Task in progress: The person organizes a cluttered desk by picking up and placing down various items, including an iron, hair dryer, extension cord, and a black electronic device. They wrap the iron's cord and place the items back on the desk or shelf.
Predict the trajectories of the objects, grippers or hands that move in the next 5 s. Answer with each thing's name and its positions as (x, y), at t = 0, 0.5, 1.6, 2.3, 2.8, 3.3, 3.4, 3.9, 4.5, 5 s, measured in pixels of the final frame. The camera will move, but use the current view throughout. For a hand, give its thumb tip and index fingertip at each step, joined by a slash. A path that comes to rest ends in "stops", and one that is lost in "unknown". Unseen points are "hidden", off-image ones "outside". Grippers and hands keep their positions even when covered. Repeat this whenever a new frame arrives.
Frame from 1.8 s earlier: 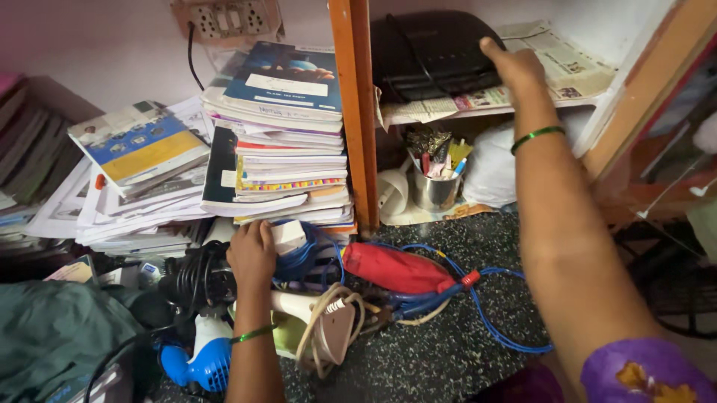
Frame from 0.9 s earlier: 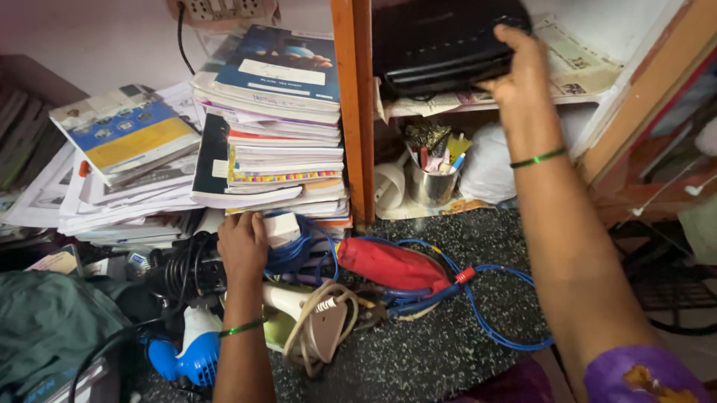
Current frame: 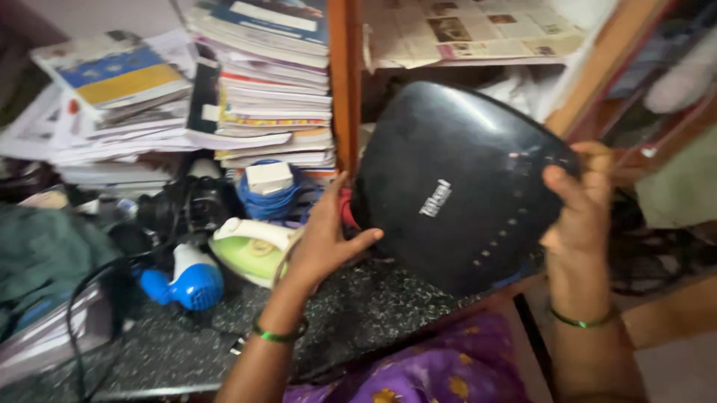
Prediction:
black Takai electronic device with cord: (459, 188) (551, 139) (523, 170) (509, 178) (397, 205) (287, 227) (280, 228) (313, 201) (437, 312) (428, 301)
left hand: (377, 231)/(339, 176) (362, 222)/(368, 216) (421, 226)/(416, 204) (490, 284)/(417, 223) (363, 302)/(327, 248) (281, 338)/(242, 284) (269, 339)/(246, 285) (264, 353)/(264, 284) outside/(345, 312) (376, 344)/(364, 289)
right hand: (551, 173)/(575, 154) (679, 169)/(640, 117) (633, 208)/(607, 169) (607, 216)/(574, 184) (517, 249)/(468, 214) (435, 364)/(427, 365) (476, 307)/(467, 309) (460, 220)/(454, 219) (455, 205)/(457, 196) (451, 165)/(463, 145)

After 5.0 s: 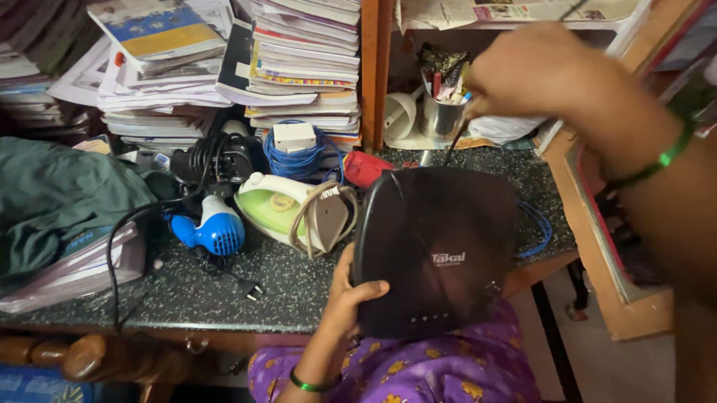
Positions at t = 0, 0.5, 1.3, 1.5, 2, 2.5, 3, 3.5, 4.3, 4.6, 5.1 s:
black Takai electronic device with cord: (437, 252) (437, 211) stops
left hand: (383, 288)/(376, 240) (400, 230)/(391, 212) (415, 217)/(426, 201) (421, 222)/(423, 208) (426, 221)/(428, 210) (425, 222)/(426, 213) (426, 216)/(430, 207) (427, 215)/(428, 204) (436, 214)/(429, 201) stops
right hand: (474, 117)/(488, 98) (448, 169)/(449, 163) (429, 269)/(420, 254) (434, 269)/(427, 256) (450, 252)/(452, 251) (456, 246)/(453, 237) (448, 219)/(452, 216) (478, 200)/(482, 214) (506, 219)/(497, 205) (503, 230)/(493, 230) (505, 197)/(499, 201)

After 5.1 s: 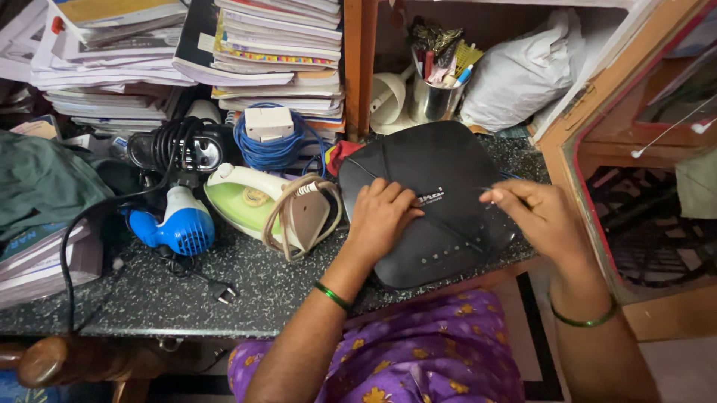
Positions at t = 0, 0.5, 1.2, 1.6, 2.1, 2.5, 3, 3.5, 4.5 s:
left hand: (421, 213)/(412, 201) (423, 211)/(412, 189) (420, 210)/(414, 197) (430, 232)/(418, 196) (435, 227)/(421, 200) (435, 220)/(421, 206) (423, 210)/(415, 199) (419, 210)/(416, 199) (427, 211)/(421, 198)
right hand: (497, 194)/(490, 198) (465, 245)/(475, 240) (442, 217)/(445, 202) (443, 213)/(459, 208) (487, 210)/(488, 220) (459, 167)/(482, 181) (451, 247)/(459, 237) (457, 227)/(464, 217) (452, 211)/(453, 201)

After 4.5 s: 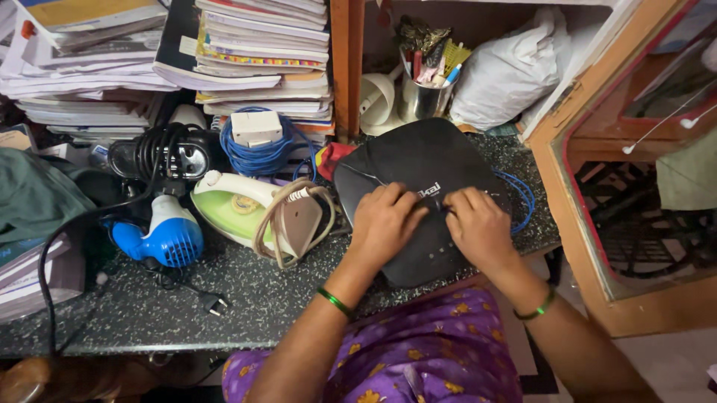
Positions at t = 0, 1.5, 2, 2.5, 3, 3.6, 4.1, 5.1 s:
black Takai electronic device with cord: (421, 201) (420, 200) (435, 210) (489, 129) outside outside outside outside
red zippered pouch: (332, 158) (332, 158) (332, 158) (332, 158) (332, 158) (332, 158) (332, 158) (348, 164)
left hand: (422, 213)/(416, 200) (377, 224)/(334, 196) (380, 223)/(339, 189) (372, 159)/(367, 135) (390, 188)/(387, 188) (390, 189)/(388, 188) (390, 192)/(387, 191) (390, 217)/(393, 206)
right hand: (447, 212)/(448, 202) (486, 182)/(472, 186) (515, 212)/(494, 210) (576, 173)/(562, 147) outside outside outside (380, 169)/(391, 139)

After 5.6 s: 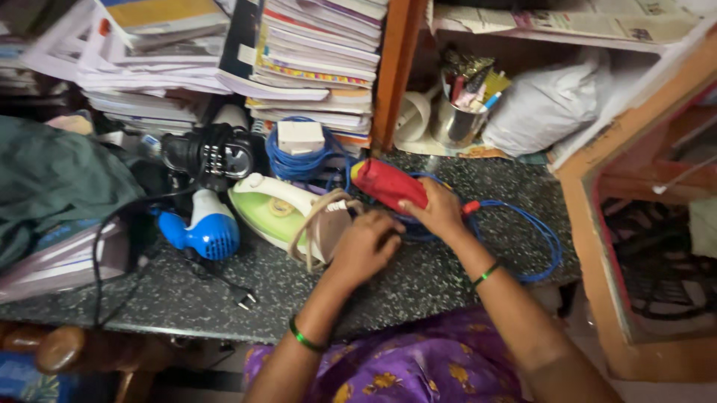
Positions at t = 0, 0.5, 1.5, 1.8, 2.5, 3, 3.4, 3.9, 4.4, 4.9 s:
red zippered pouch: (392, 186) (483, 172) (438, 88) (423, 84) stops
large blue-handled pliers: (445, 216) (445, 216) (445, 216) (445, 216) (445, 216) (445, 216) (429, 223) (467, 175) (497, 116) (488, 148)
slim purple-blue-handled pliers: hidden hidden hidden hidden hidden (415, 207) (411, 212) (452, 163) (490, 125) (472, 133)
left hand: (396, 241)/(398, 228) (430, 220)/(421, 194) (425, 222)/(419, 204) (424, 221)/(420, 203) (427, 209)/(430, 186) (345, 209)/(327, 190) (348, 202)/(333, 193) (338, 200)/(328, 190) (431, 207)/(433, 181) (457, 157)/(457, 157)
right hand: (402, 202)/(416, 182) (494, 176)/(472, 170) (460, 88)/(444, 86) (445, 131)/(445, 126) (441, 172)/(439, 170) (464, 158)/(465, 155) (403, 228)/(406, 210) (444, 176)/(449, 169) (486, 143)/(476, 147) (469, 146)/(456, 144)

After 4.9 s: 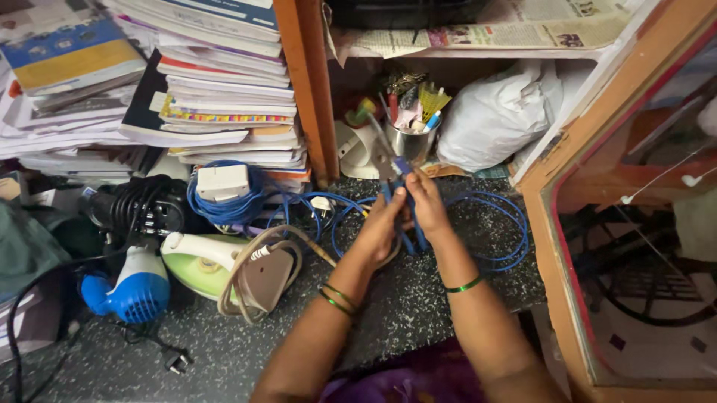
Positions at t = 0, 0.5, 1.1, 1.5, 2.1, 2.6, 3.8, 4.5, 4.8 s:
large blue-handled pliers: (392, 196) (386, 203) (398, 203) (387, 117) (427, 58) (395, 66) (387, 81) (399, 86) (419, 122)
slim purple-blue-handled pliers: (401, 168) (389, 184) (436, 172) (448, 163) (451, 155) (451, 154) (441, 147) (447, 149) (438, 146)
left hand: (400, 189)/(405, 186) (401, 194)/(388, 188) (388, 222)/(377, 183) (377, 133)/(378, 125) (402, 106)/(394, 95) (388, 106)/(382, 103) (385, 115)/(390, 95) (386, 112)/(383, 109) (399, 150)/(386, 143)
right hand: (412, 175)/(402, 173) (400, 182)/(398, 185) (421, 177)/(424, 168) (428, 176)/(436, 161) (428, 173)/(433, 158) (428, 173)/(431, 158) (422, 174)/(424, 156) (428, 172)/(431, 154) (423, 171)/(423, 151)

